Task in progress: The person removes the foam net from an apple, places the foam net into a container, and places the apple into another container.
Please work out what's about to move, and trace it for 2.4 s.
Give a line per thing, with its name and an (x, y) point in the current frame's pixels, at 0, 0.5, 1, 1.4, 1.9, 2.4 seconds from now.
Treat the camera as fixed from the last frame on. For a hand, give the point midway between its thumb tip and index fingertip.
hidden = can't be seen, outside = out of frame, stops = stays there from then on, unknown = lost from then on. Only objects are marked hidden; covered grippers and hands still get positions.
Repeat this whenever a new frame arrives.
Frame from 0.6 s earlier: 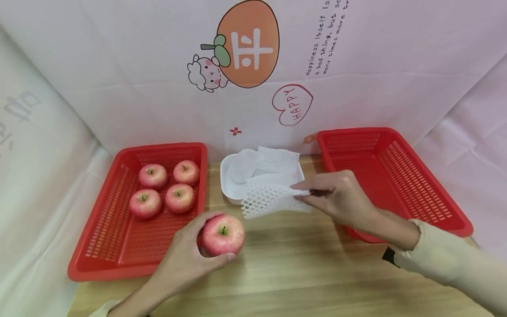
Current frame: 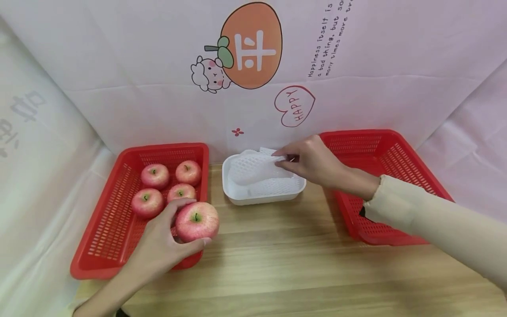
red apple: (196, 222) (181, 217) (181, 221) (182, 224) (182, 231) (183, 234)
white foam net: (257, 167) (249, 170) (247, 178) (246, 179) stops
left hand: (208, 219) (190, 214) (189, 220) (190, 222) (189, 231) (191, 235)
right hand: (279, 161) (265, 163) (259, 170) (256, 176) (257, 187) (260, 194)

